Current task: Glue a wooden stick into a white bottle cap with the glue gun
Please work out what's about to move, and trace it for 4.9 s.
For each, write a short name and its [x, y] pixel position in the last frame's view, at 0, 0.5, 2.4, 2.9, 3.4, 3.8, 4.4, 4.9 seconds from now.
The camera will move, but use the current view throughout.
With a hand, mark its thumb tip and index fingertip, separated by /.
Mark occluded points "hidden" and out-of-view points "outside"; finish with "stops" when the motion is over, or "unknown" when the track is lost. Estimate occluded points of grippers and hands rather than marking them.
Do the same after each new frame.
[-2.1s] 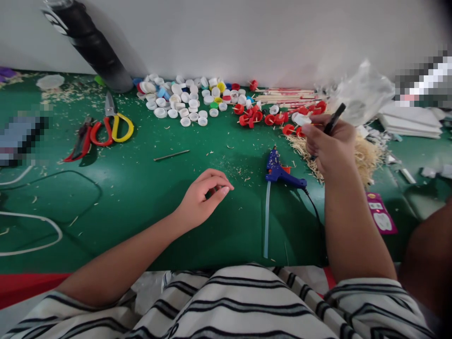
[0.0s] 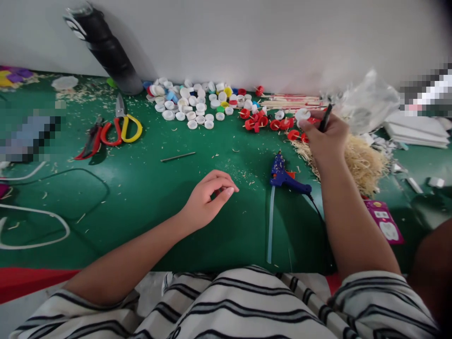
white bottle cap: [303, 116] [287, 116] [278, 122] stops
black-handled craft knife: [325, 119] [306, 113] [351, 144] [325, 142] [362, 136] [372, 132] [368, 138] [357, 143]
left hand: [233, 188]/[238, 193] [233, 189]/[238, 194] [170, 141]/[176, 140] [202, 131]/[203, 125] [203, 128]/[203, 126] [229, 105]/[226, 106] [263, 103]/[267, 97] [266, 103]/[266, 94]
right hand: [296, 123]/[303, 117] [284, 122]/[291, 117] [326, 146]/[319, 142] [311, 151]/[312, 148] [349, 147]/[344, 142] [360, 142]/[356, 133] [358, 145]/[352, 137] [348, 145]/[341, 140]

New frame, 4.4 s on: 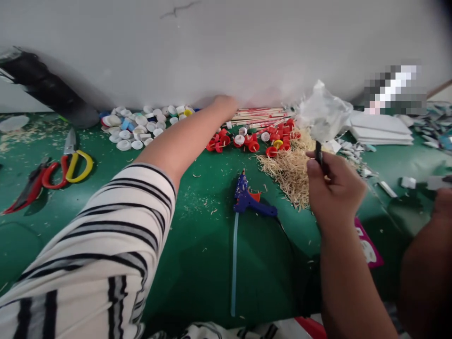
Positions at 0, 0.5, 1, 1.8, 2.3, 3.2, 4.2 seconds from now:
black-handled craft knife: [319, 155] [311, 161] [310, 161] [263, 195] [242, 229] [234, 231] [248, 213]
long wooden stick: hidden hidden [250, 96] [214, 149] [253, 190] [238, 187] [191, 183]
left hand: [229, 120]/[233, 113] [231, 119]/[231, 110] [229, 105]/[227, 100] [201, 196]/[211, 208] [201, 254]/[215, 259] [210, 255]/[211, 269] [200, 228]/[202, 246]
right hand: [311, 163]/[306, 154] [302, 164]/[296, 157] [302, 164]/[296, 158] [239, 204]/[238, 194] [225, 222]/[217, 220] [227, 228]/[214, 223] [225, 211]/[223, 204]

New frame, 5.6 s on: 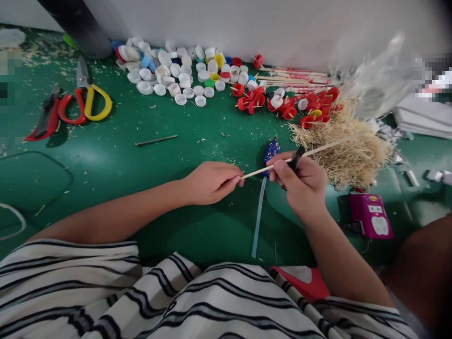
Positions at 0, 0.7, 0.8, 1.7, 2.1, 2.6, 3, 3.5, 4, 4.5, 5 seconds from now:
black-handled craft knife: [295, 161] [312, 172] [314, 176] [303, 174] [302, 172] [305, 173] [311, 177] [319, 186] [313, 196] [316, 178] [321, 164]
long wooden stick: [297, 157] [311, 167] [316, 169] [307, 168] [304, 164] [306, 168] [305, 172] [315, 177] [315, 187] [306, 171] [302, 161]
left hand: [239, 179]/[239, 188] [247, 174]/[229, 191] [247, 174]/[229, 192] [236, 187]/[238, 191] [239, 188]/[240, 192] [240, 187]/[238, 196] [243, 188]/[238, 199] [242, 188]/[236, 197] [238, 190]/[231, 201] [241, 178]/[236, 193] [242, 171]/[240, 187]
right hand: [272, 159]/[267, 165] [280, 172]/[272, 170] [281, 176]/[270, 173] [274, 177]/[265, 174] [275, 175]/[266, 174] [276, 179]/[265, 176] [279, 181]/[271, 179] [281, 186]/[274, 183] [278, 195]/[271, 192] [291, 178]/[273, 170] [286, 161]/[278, 163]

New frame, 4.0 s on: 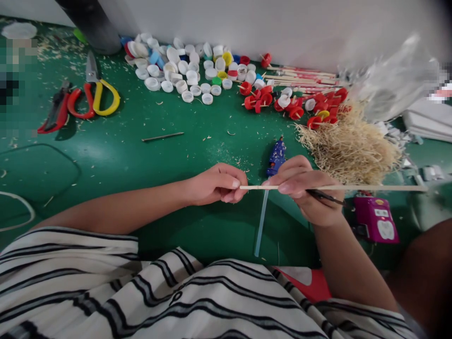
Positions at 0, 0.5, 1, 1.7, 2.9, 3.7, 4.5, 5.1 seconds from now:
black-handled craft knife: [323, 196] [326, 178] [331, 164] [333, 175] [324, 154] [260, 202] [256, 206] [255, 206]
long wooden stick: [325, 187] [316, 171] [311, 161] [312, 168] [308, 154] [278, 118] [304, 127] [274, 136]
left hand: [245, 188]/[237, 199] [248, 176]/[242, 191] [250, 169]/[246, 185] [250, 173]/[240, 188] [260, 190]/[253, 181] [244, 134]/[241, 139] [264, 138]/[259, 147] [245, 142]/[240, 151]
right hand: [285, 194]/[280, 190] [300, 178]/[281, 169] [295, 161]/[285, 163] [291, 171]/[283, 169] [292, 155]/[287, 160] [259, 203]/[256, 204] [255, 204]/[254, 206] [254, 205]/[252, 206]

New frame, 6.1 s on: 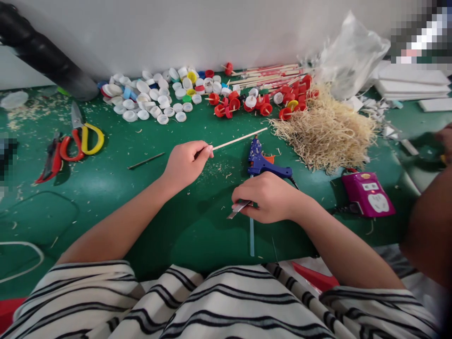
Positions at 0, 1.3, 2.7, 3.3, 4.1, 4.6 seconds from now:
black-handled craft knife: [240, 207] [241, 208] [296, 145] [290, 141] [288, 136] [283, 140]
long wooden stick: [239, 139] [237, 141] [241, 139] [243, 144] [249, 114] [248, 126]
left hand: [210, 147]/[211, 160] [212, 150]/[211, 161] [211, 147]/[212, 159] [211, 144]/[212, 156] [211, 142]/[212, 142] [213, 144]/[214, 147]
right hand: [240, 205]/[238, 208] [240, 206]/[239, 209] [280, 139]/[275, 136] [273, 140]/[272, 137] [276, 131]/[275, 132] [271, 138]/[272, 139]

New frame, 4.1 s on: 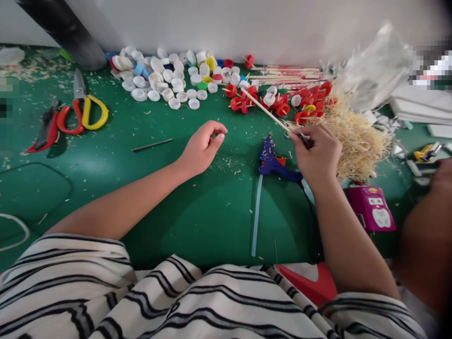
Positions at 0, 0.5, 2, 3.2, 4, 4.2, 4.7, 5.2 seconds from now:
black-handled craft knife: [304, 139] [297, 143] [296, 143] [299, 137] [298, 140] [298, 141] [321, 135] [355, 126]
long wooden stick: [267, 111] [263, 124] [261, 130] [263, 127] [264, 130] [262, 131] [278, 123] [297, 125]
left hand: [226, 134]/[226, 135] [228, 136]/[227, 141] [225, 138]/[227, 142] [221, 142]/[227, 143] [221, 142]/[228, 143] [221, 142]/[228, 143] [222, 142]/[227, 143] [225, 143]/[227, 143]
right hand: [292, 133]/[290, 134] [285, 140]/[286, 140] [284, 143]/[285, 149] [287, 138]/[288, 146] [287, 143]/[287, 144] [287, 145]/[287, 143] [307, 138]/[308, 135] [332, 130]/[333, 135]

